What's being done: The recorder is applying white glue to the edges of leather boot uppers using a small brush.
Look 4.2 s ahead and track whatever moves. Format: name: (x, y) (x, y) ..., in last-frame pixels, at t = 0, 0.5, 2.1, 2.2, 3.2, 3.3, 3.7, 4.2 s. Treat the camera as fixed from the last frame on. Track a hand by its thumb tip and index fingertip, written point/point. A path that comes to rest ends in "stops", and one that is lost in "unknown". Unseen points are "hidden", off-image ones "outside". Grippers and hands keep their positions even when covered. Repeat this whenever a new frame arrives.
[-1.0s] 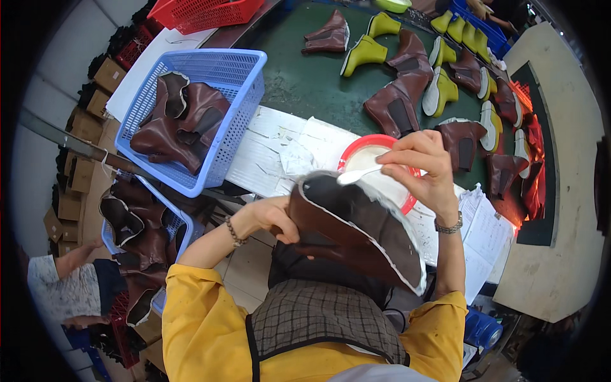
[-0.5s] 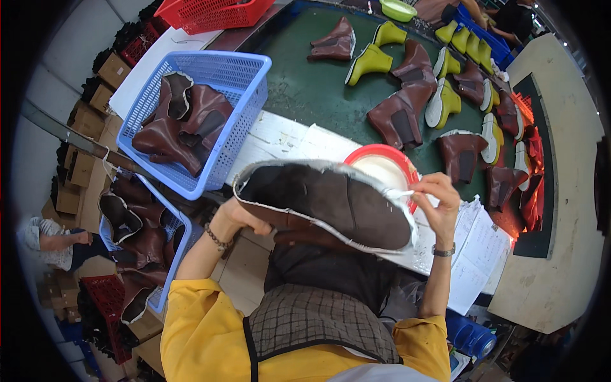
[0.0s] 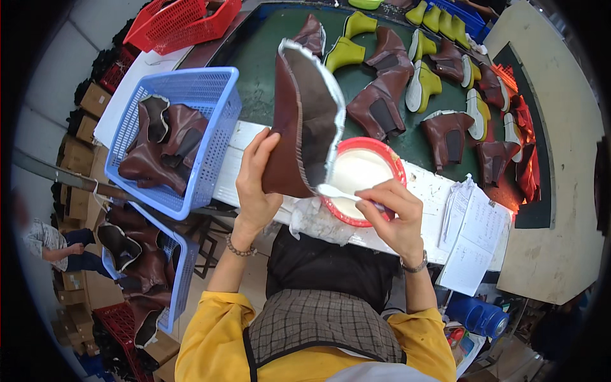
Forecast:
brown leather boot upper: (301, 124) (277, 78) (283, 67) (282, 67) (282, 68) (282, 68) (279, 77) (279, 77)
small white glue brush: (344, 195) (427, 167) hidden hidden (413, 159) (412, 157) (410, 155) (408, 153)
left hand: (284, 170)/(278, 138) (269, 92)/(270, 99) (283, 128)/(294, 115) (282, 126)/(293, 113) (269, 105)/(282, 102) (269, 103)/(281, 99) (115, 90)/(113, 98) (63, 120)/(69, 99)
right hand: (361, 206)/(362, 195) (423, 181)/(419, 181) (418, 177)/(416, 182) (418, 177)/(416, 183) (419, 170)/(414, 174) (419, 172)/(414, 178) (417, 175)/(415, 189) (416, 173)/(415, 185)

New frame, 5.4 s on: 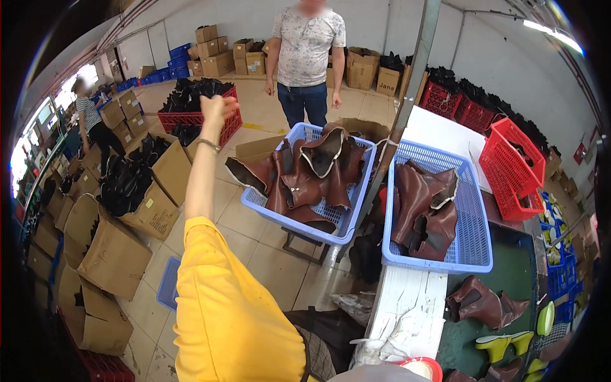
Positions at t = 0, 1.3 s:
left hand: (226, 95)/(216, 93) (463, 295)/(466, 301)

